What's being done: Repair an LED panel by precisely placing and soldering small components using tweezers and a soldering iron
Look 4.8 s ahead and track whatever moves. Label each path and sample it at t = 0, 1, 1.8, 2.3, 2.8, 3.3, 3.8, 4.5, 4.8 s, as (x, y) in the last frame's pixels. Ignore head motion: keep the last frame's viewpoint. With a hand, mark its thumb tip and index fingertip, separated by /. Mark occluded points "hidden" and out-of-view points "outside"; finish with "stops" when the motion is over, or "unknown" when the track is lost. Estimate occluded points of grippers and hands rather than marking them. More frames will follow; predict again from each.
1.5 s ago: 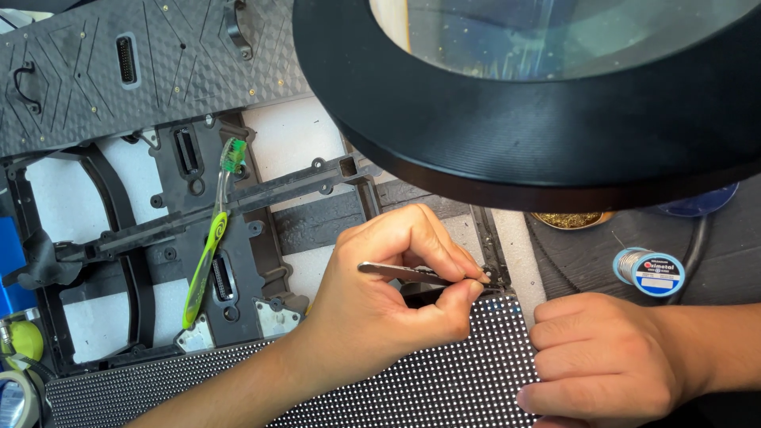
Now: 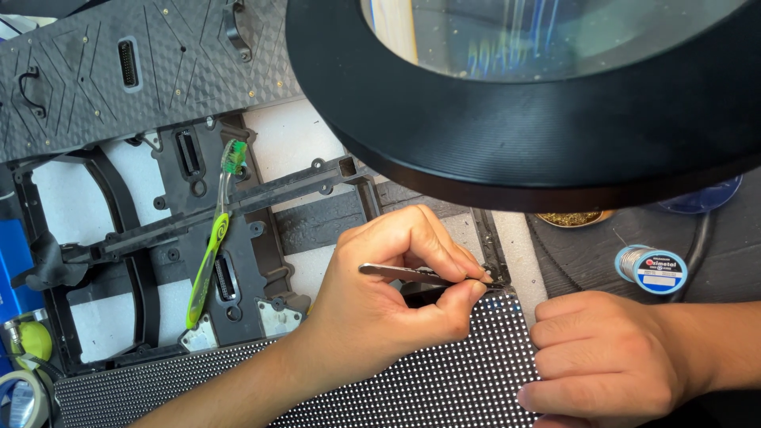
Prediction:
black metal tweezers: (426, 277) (437, 277) (443, 276) (460, 258) (497, 245) (495, 247) (498, 249) (502, 242) (507, 239)
left hand: (480, 287)/(453, 282) (493, 288)/(465, 281) (497, 290)/(472, 277) (487, 273)/(468, 237) (529, 275)/(512, 239) (527, 268)/(504, 242) (528, 271)/(512, 248) (533, 261)/(514, 240) (540, 261)/(519, 234)
right hand: (536, 422)/(522, 397) (541, 417)/(524, 394) (545, 420)/(526, 393) outside/(526, 397) outside/(545, 407) outside/(548, 402) outside/(554, 399) outside/(570, 409) outside

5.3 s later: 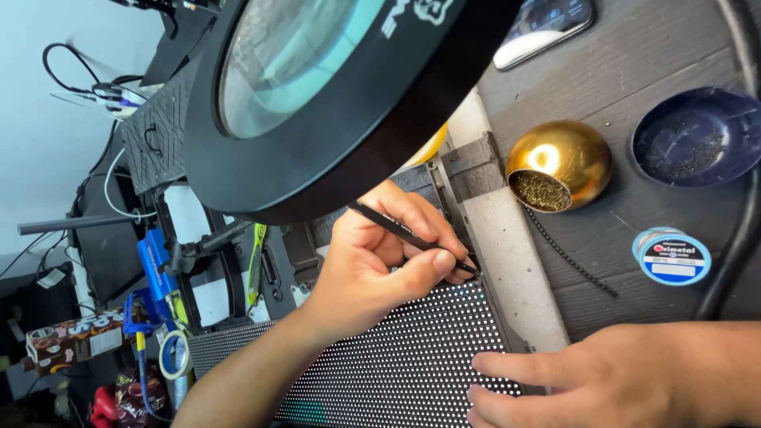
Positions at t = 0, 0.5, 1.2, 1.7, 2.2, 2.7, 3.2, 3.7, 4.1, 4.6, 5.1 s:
right hand: outside/(496, 425) (553, 426)/(499, 414) (539, 411)/(496, 396) (545, 410)/(499, 397) (540, 421)/(498, 400) (547, 423)/(496, 407) (554, 419)/(503, 399) (539, 420)/(498, 402) (538, 420)/(497, 402) (547, 412)/(498, 398) (544, 412)/(496, 395)

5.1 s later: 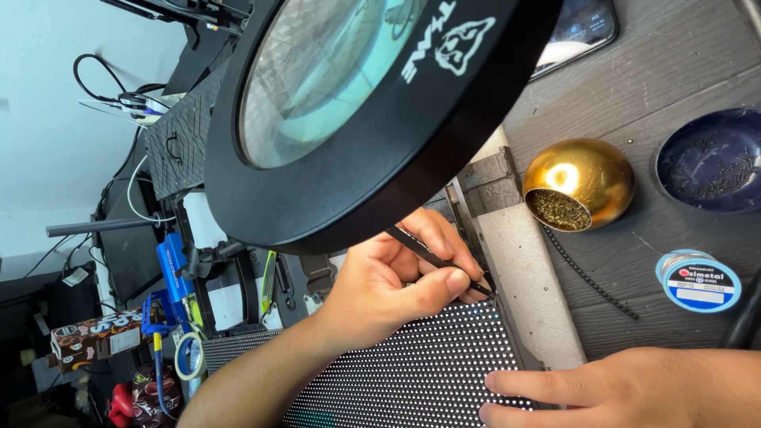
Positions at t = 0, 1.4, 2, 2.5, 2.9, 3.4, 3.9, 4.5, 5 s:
right hand: outside/(511, 423) outside/(508, 417) outside/(511, 423) outside/(508, 425) outside/(509, 426) outside/(509, 422) outside/(508, 423) outside/(507, 421) (562, 426)/(506, 420)

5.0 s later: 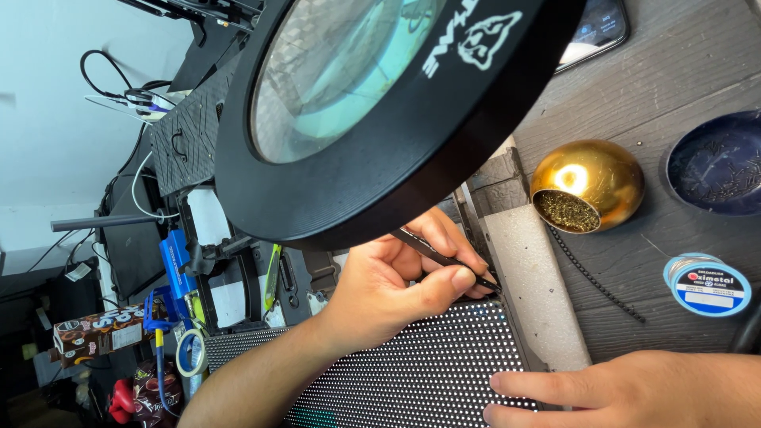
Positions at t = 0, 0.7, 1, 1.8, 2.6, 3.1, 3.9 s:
black metal tweezers: (444, 258) (443, 263) (444, 262) (447, 261) (445, 263) (436, 273) (418, 276)
left hand: (464, 276)/(447, 252) (464, 277)/(446, 257) (467, 280)/(448, 256) (468, 278)/(449, 254) (466, 279)/(446, 255) (467, 289)/(441, 271) (460, 301)/(434, 285)
right hand: (568, 427)/(511, 420) outside/(511, 418) outside/(510, 419) (570, 425)/(513, 417) outside/(514, 421) outside/(508, 420) outside

